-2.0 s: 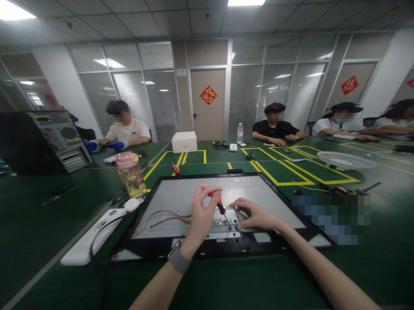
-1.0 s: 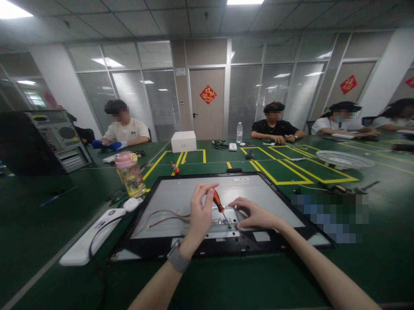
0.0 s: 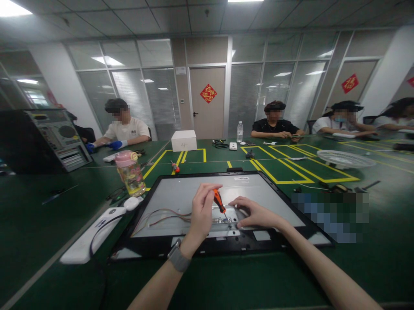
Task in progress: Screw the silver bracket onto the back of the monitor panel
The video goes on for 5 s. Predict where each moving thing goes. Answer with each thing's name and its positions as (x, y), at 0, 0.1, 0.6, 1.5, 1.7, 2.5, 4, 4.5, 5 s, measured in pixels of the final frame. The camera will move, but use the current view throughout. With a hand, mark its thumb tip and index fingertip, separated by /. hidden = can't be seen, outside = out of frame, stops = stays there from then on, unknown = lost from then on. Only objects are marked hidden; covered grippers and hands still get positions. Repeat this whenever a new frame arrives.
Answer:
left hand: (212, 189)/(222, 188) (215, 190)/(223, 189) (221, 192)/(222, 190) (215, 188)/(220, 184) (212, 188)/(218, 181) (217, 190)/(221, 186) (214, 188)/(219, 181) (215, 189)/(223, 183) (218, 190)/(222, 188)

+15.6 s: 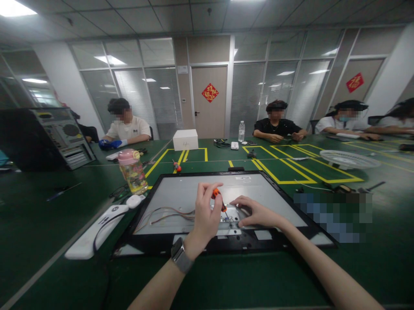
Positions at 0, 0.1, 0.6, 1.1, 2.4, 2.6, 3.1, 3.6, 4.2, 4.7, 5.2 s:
left hand: (218, 193)/(223, 187) (218, 193)/(224, 185) (222, 192)/(225, 188) (229, 197)/(230, 190) (223, 196)/(229, 183) (230, 199)/(234, 192) (224, 196)/(231, 186) (226, 196)/(230, 188) (222, 193)/(227, 186) stops

